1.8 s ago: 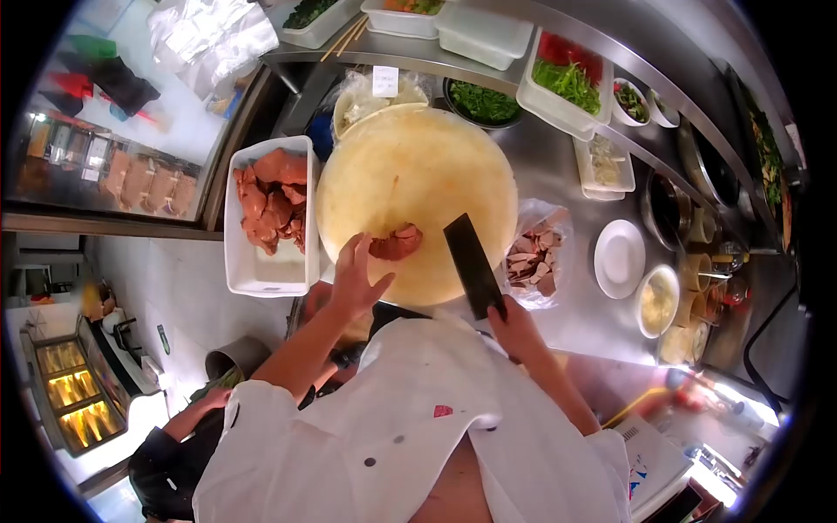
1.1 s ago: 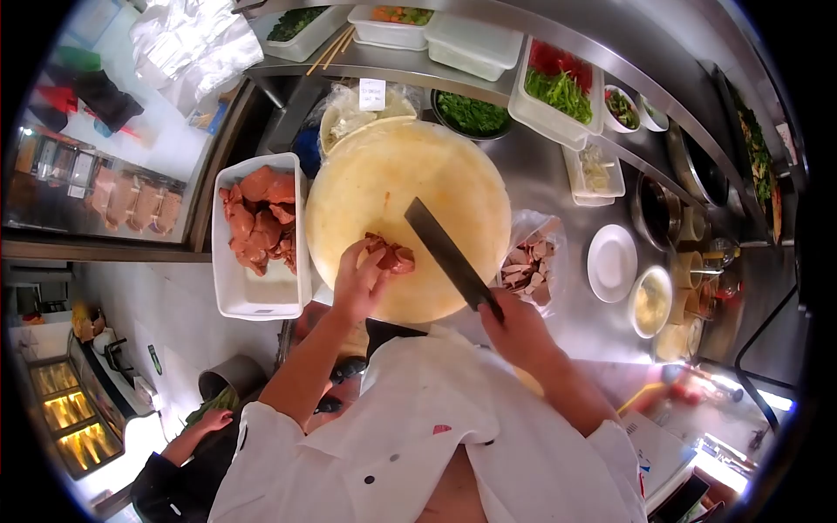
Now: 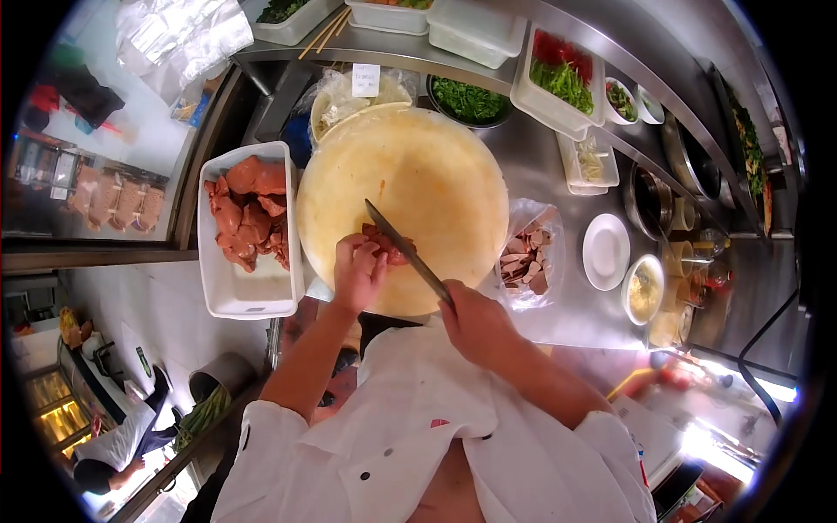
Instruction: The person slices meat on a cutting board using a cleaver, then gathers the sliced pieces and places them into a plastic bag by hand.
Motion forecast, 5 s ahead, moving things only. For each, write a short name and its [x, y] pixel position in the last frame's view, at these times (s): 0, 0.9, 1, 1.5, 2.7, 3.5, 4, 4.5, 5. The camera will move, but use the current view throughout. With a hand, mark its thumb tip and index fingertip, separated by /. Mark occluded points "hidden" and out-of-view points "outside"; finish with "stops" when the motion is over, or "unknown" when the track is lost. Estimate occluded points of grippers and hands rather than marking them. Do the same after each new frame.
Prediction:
steel cleaver: [404, 248] [402, 255] [402, 253] [398, 245] [384, 239] [462, 252] [462, 268] [457, 265] [456, 263]
reddish-brown chunk of meat: [388, 245] [392, 248] [393, 248] [393, 247] [380, 247] [404, 261] [401, 268] stops
small stack of meat slices: hidden hidden hidden hidden [406, 246] [449, 202] stops
left hand: [382, 256]/[376, 246] [386, 259]/[388, 245] [386, 257]/[388, 244] [384, 256]/[386, 246] [377, 267]/[378, 254] [400, 279]/[408, 264] [389, 278]/[384, 258] [386, 230]/[387, 229] [333, 138]/[334, 133]
right hand: [444, 305]/[451, 297] [445, 317]/[452, 303] [452, 317]/[453, 305] [449, 304]/[451, 294] [429, 289]/[434, 283] [490, 302]/[497, 303] [491, 309]/[499, 307] [483, 310]/[490, 307] [483, 309]/[491, 306]

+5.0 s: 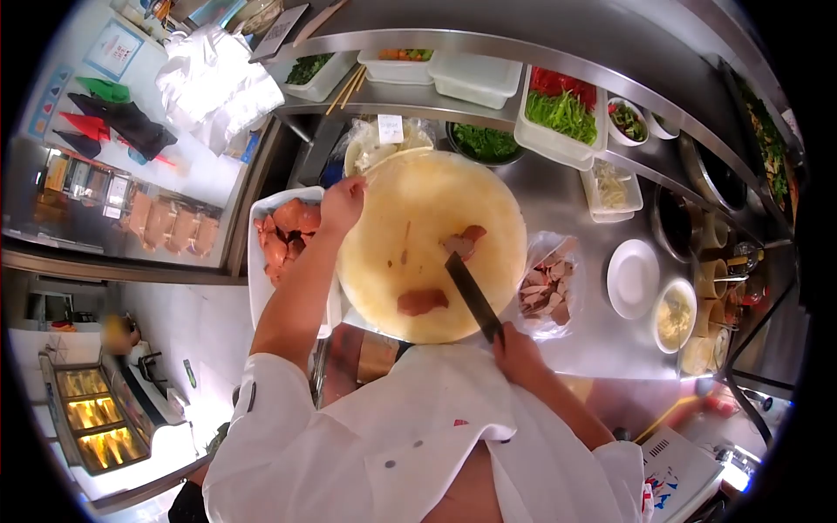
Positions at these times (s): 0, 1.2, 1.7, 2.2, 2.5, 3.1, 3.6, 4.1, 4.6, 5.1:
steel cleaver: [472, 295] [470, 290] [470, 288] [473, 287] [474, 290] [480, 298] [453, 294] [427, 289] [430, 289] [405, 273]
reddish-brown chunk of meat: [422, 302] [422, 296] [416, 280] [403, 259] [380, 257] [413, 292] [418, 291] [418, 287] stops
left hand: [360, 185]/[362, 180] [415, 307]/[412, 287] [406, 285]/[401, 271] [401, 266]/[395, 256] [376, 265]/[380, 251] [406, 306]/[405, 289] [410, 305]/[408, 292] [414, 294]/[416, 288] stops
right hand: [495, 338]/[504, 336] [500, 327]/[509, 328] [498, 326]/[506, 326] [497, 327]/[504, 328] [498, 330]/[505, 331] [503, 337]/[512, 337] [489, 331]/[497, 333] [476, 329]/[481, 323] [483, 330]/[484, 322] [459, 313]/[457, 303]

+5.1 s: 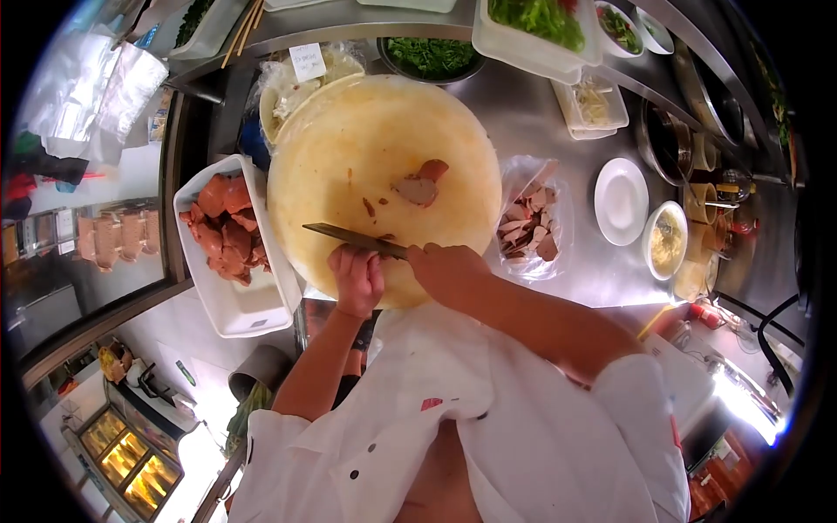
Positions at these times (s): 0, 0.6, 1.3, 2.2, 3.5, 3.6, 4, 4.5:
steel cleaver: [356, 239] [374, 248] [381, 255] [368, 249] stops
right hand: [431, 276]/[426, 263] [444, 289]/[443, 277] [454, 298]/[454, 285] [442, 293]/[440, 281] [439, 292]/[438, 282] [434, 285]/[434, 275] [443, 292]/[447, 284] [434, 291]/[440, 282]

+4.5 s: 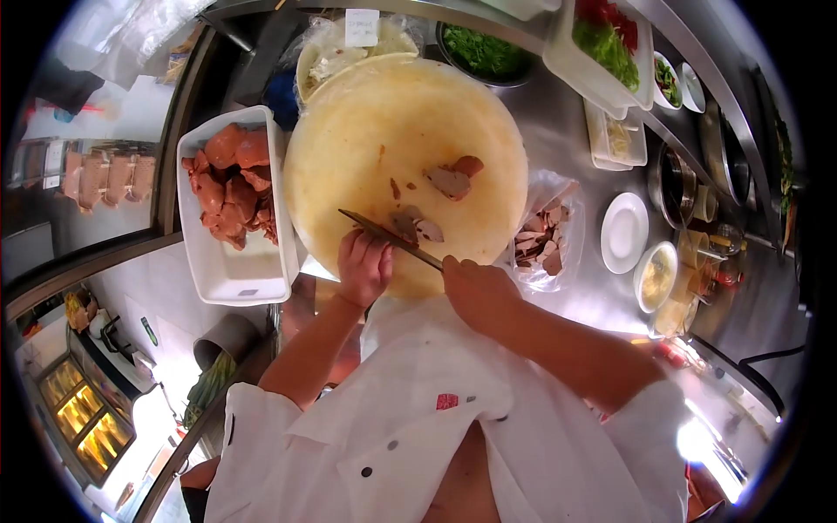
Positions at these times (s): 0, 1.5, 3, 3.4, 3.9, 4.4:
steel cleaver: [391, 237] [398, 251] [370, 232] [401, 218] [426, 226] [392, 251]
left hand: [387, 246]/[386, 238] [384, 249]/[384, 242] [383, 251]/[382, 245] [369, 250]/[361, 238] [370, 248]/[360, 232] [376, 255]/[376, 243]
right hand: [455, 286]/[461, 278] [468, 301]/[473, 293] [437, 277]/[439, 268] [457, 262]/[468, 261] [474, 278]/[486, 280] [461, 301]/[466, 291]

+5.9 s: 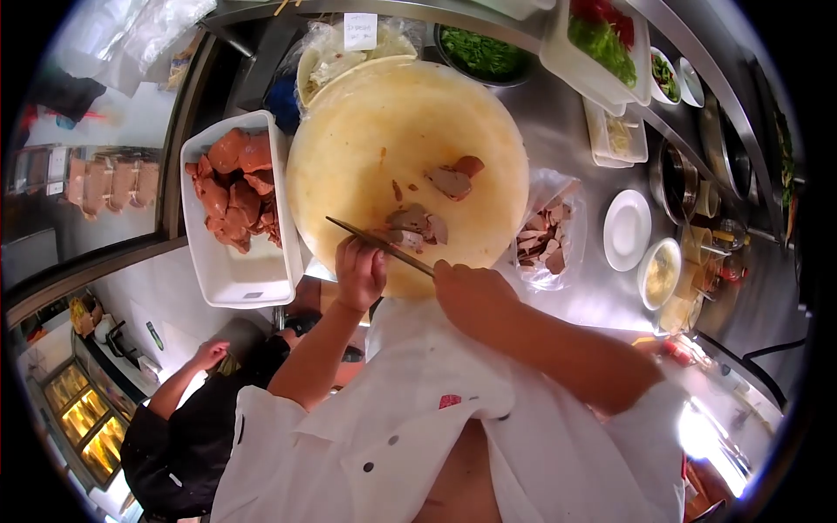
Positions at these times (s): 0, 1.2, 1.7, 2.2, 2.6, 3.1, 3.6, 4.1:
steel cleaver: [381, 245] [359, 234] [380, 252] [361, 237] [360, 233] [380, 252] [351, 226] [376, 253]
right hand: [447, 293]/[451, 283] [430, 284]/[427, 270] [455, 302]/[455, 288] [430, 289]/[427, 272] [429, 277]/[427, 262] [450, 304]/[451, 293] [420, 267]/[411, 239] [447, 305]/[447, 292]

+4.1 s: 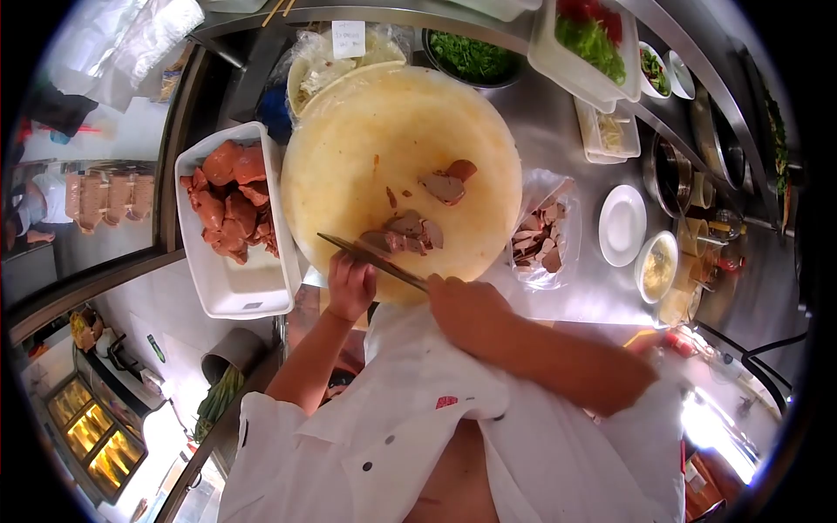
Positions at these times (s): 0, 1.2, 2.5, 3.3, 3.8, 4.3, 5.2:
steel cleaver: [373, 260] [426, 227] [398, 253] [377, 228] [379, 241] [382, 250] [382, 248]
reddish-brown chunk of meat: [362, 256] [374, 246] [377, 240] [380, 239] [373, 242] stops
pile of thin meat slices: [407, 234] [432, 214] stops
left hand: [368, 265]/[369, 257] [370, 248]/[364, 242] [385, 253]/[388, 245] [387, 252]/[391, 245] [383, 256]/[386, 248] [382, 257]/[385, 250] [382, 258]/[382, 254]
right hand: [445, 309]/[444, 296] [472, 273]/[481, 274] [459, 311]/[465, 302] [437, 279]/[438, 267] [444, 299]/[443, 286] [450, 298]/[450, 288] [439, 298]/[443, 290]

